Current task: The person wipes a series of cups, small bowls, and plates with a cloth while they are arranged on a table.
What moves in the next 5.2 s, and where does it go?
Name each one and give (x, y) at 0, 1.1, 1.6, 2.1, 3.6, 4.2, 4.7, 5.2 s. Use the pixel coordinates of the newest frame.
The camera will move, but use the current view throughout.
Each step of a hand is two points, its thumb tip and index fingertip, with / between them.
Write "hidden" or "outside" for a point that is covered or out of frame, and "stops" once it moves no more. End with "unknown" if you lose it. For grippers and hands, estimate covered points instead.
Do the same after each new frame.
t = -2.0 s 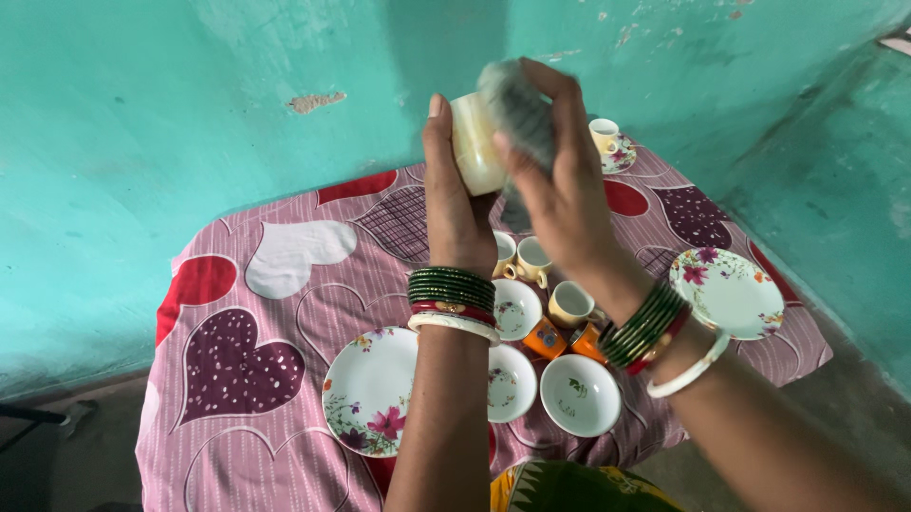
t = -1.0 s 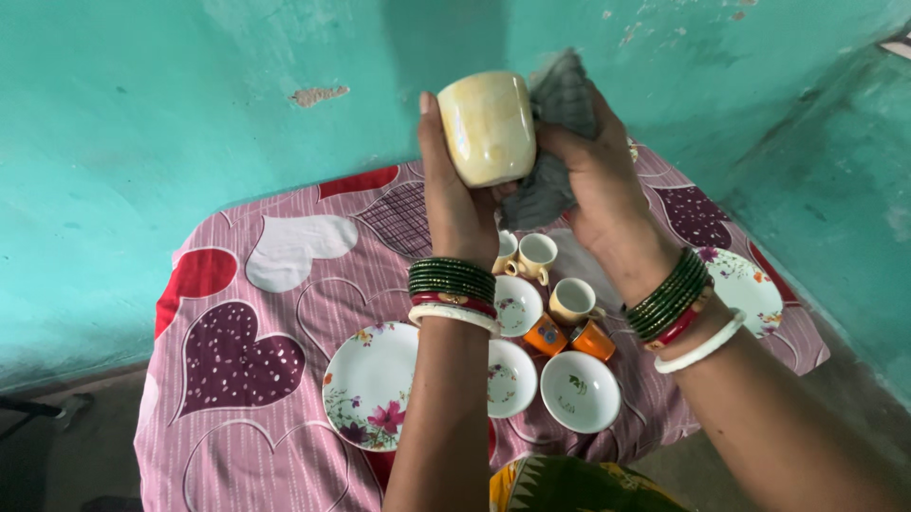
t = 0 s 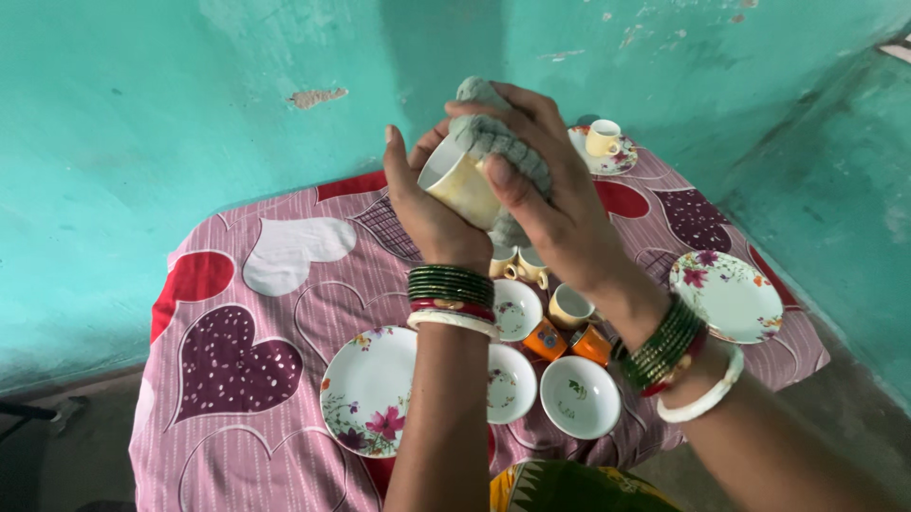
pale yellow ceramic cup: (464, 181) (472, 149) (471, 167) (501, 191) (480, 174) (490, 153) (492, 164) (496, 152)
grey-green ribbed cloth: (501, 149) (534, 140) (562, 82) (514, 137) (528, 192) (546, 198) (542, 186) (526, 185)
left hand: (385, 137)/(452, 127) (424, 123)/(435, 124) (393, 122)/(448, 118) (428, 126)/(477, 125) (423, 113)/(463, 131) (461, 111)/(476, 93) (461, 115)/(480, 99) (444, 111)/(463, 103)
right hand: (499, 173)/(472, 116) (515, 129)/(505, 116) (551, 69)/(579, 37) (495, 179)/(514, 142) (512, 228)/(500, 177) (532, 185)/(517, 157) (522, 212)/(506, 183) (519, 205)/(509, 167)

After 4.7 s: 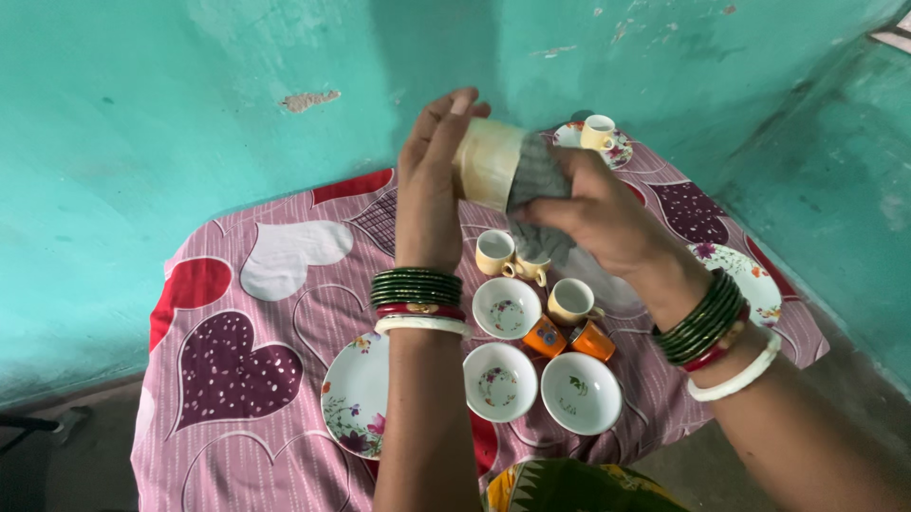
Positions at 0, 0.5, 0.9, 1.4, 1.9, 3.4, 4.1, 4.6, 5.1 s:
pale yellow ceramic cup: (487, 164) (490, 151) (492, 134) (502, 134) (521, 141) (543, 158) (544, 169) (545, 179) (574, 201)
grey-green ribbed cloth: (538, 185) (522, 184) (543, 198) (556, 199) (565, 169) (608, 128) (606, 167) (597, 170) (618, 141)
left hand: (454, 114)/(473, 98) (436, 110)/(456, 102) (450, 110)/(472, 77) (435, 112)/(475, 75) (473, 110)/(508, 100) (496, 129)/(536, 126) (524, 144)/(498, 135) (516, 156)/(510, 168) (583, 170)/(579, 163)
right hand: (518, 212)/(501, 182) (515, 205)/(504, 166) (535, 192)/(519, 144) (549, 158)/(532, 140) (516, 194)/(527, 149) (580, 164)/(586, 126) (570, 166)/(568, 138) (559, 192)/(562, 155) (592, 162)/(583, 115)

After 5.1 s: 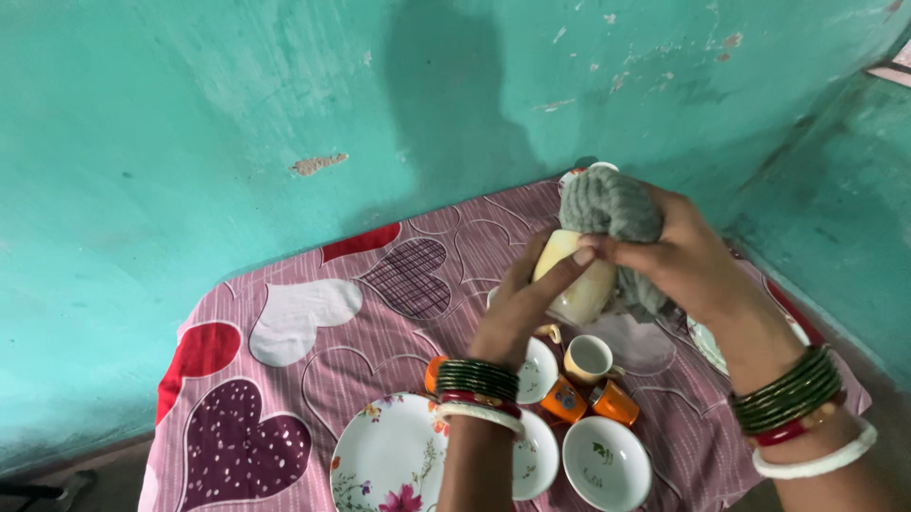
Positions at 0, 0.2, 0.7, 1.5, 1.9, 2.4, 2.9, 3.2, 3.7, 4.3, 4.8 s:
pale yellow ceramic cup: (575, 277) (568, 262) (557, 240) (656, 218) (715, 234) (793, 223) (822, 230) (823, 248) (800, 287) (783, 311) (778, 313)
grey-green ribbed cloth: (615, 220) (586, 226) (581, 294) (726, 246) (767, 240) (832, 243) (865, 252) (868, 272) (847, 315) (834, 338) (828, 342)
left hand: (581, 252)/(578, 235) (547, 234)/(566, 228) (512, 234)/(567, 235) (627, 209)/(629, 203) (726, 238)/(698, 221) (793, 235)/(767, 210) (836, 261)/(800, 227) (824, 280)/(802, 235) (795, 317)/(781, 271) (778, 338)/(770, 294) (772, 338)/(769, 299)
right hand: (589, 243)/(577, 193) (606, 249)/(594, 193) (577, 312)/(577, 268) (724, 234)/(724, 210) (751, 219)/(744, 192) (814, 217)/(801, 194) (848, 231)/(838, 223) (850, 254)/(842, 245) (832, 298)/(824, 292) (816, 319)/(808, 311) (810, 322)/(802, 313)

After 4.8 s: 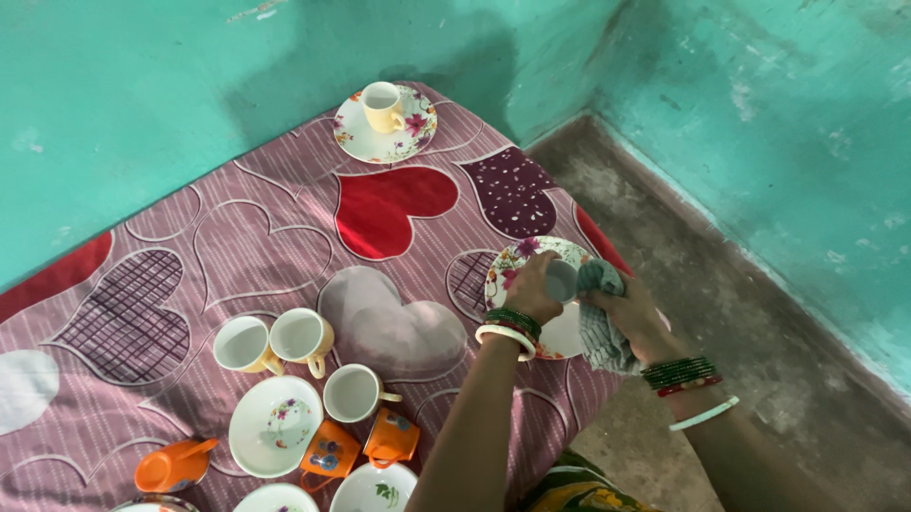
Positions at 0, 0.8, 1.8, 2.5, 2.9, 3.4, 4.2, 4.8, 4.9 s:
grey-green ribbed cloth: (602, 314) (593, 260) (76, 480) outside outside outside outside outside outside
white floral plate: (151, 508) (151, 508) (151, 508) (151, 508) (151, 508) (151, 508) (151, 508) (151, 508) outside
left hand: (559, 306)/(556, 256) (562, 228)/(553, 195) outside outside outside outside outside outside outside
right hand: (584, 294)/(581, 278) (584, 239)/(588, 210) outside outside outside outside outside outside outside

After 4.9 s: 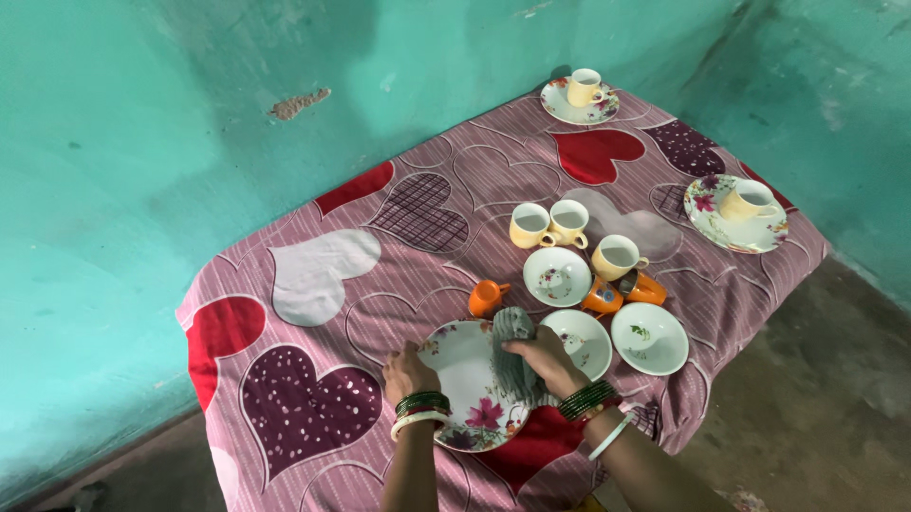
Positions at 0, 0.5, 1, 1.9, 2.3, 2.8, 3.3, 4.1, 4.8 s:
grey-green ribbed cloth: (515, 351) (512, 361) (545, 302) (702, 92) (718, 94) (783, 7) outside (678, 50) (673, 60)
white floral plate: (470, 384) (466, 383) (461, 320) (700, 115) (730, 68) (759, 44) (746, 34) (688, 40) (715, 33)
left hand: (414, 367)/(415, 349) (412, 356)/(411, 342) (412, 284)/(413, 269) (638, 84)/(624, 62) (658, 44)/(652, 17) (700, 20)/outside (681, 8)/outside (604, 31)/outside (627, 16)/outside
right hand: (506, 344)/(513, 340) (505, 353)/(507, 346) (544, 290)/(546, 274) (676, 117)/(696, 50) (708, 127)/(710, 60) (746, 34)/outside (725, 25)/outside (678, 100)/(672, 9) (668, 117)/(671, 23)

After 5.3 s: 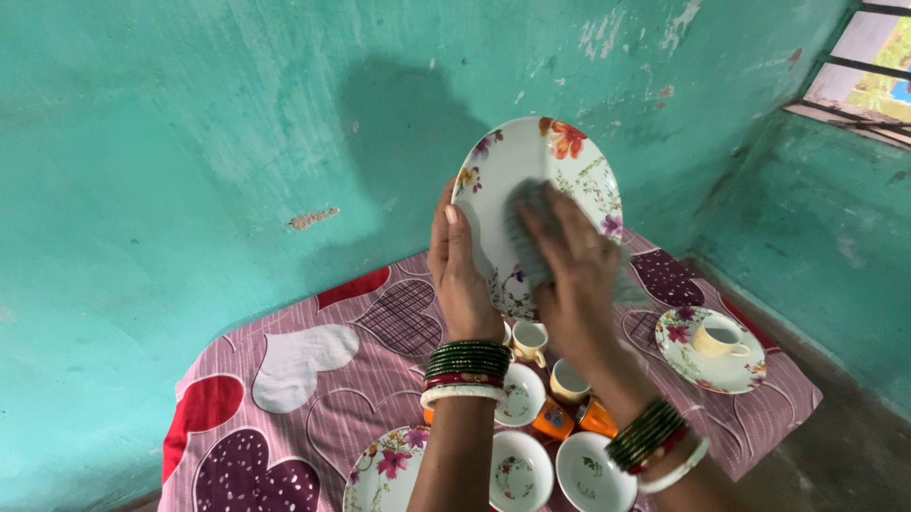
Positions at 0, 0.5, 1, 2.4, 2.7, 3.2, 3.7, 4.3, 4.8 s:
grey-green ribbed cloth: (538, 232) (569, 206) (599, 211) (535, 244) (542, 221) (520, 248) (528, 259) (530, 255) (545, 234)
white floral plate: (535, 218) (546, 226) (543, 230) (534, 248) (545, 261) (546, 246) (535, 239) (517, 241) (522, 238)
left hand: (451, 209)/(466, 175) (485, 219)/(494, 188) (551, 242)/(537, 198) (452, 249)/(473, 235) (471, 252)/(494, 243) (465, 241)/(491, 228) (456, 241)/(483, 232) (437, 238)/(463, 227) (442, 235)/(464, 223)
right hand: (546, 273)/(530, 200) (558, 229)/(577, 166) (559, 222)/(560, 178) (536, 254)/(518, 212) (531, 232)/(518, 206) (517, 254)/(503, 212) (521, 274)/(513, 226) (523, 273)/(512, 224) (539, 246)/(532, 193)

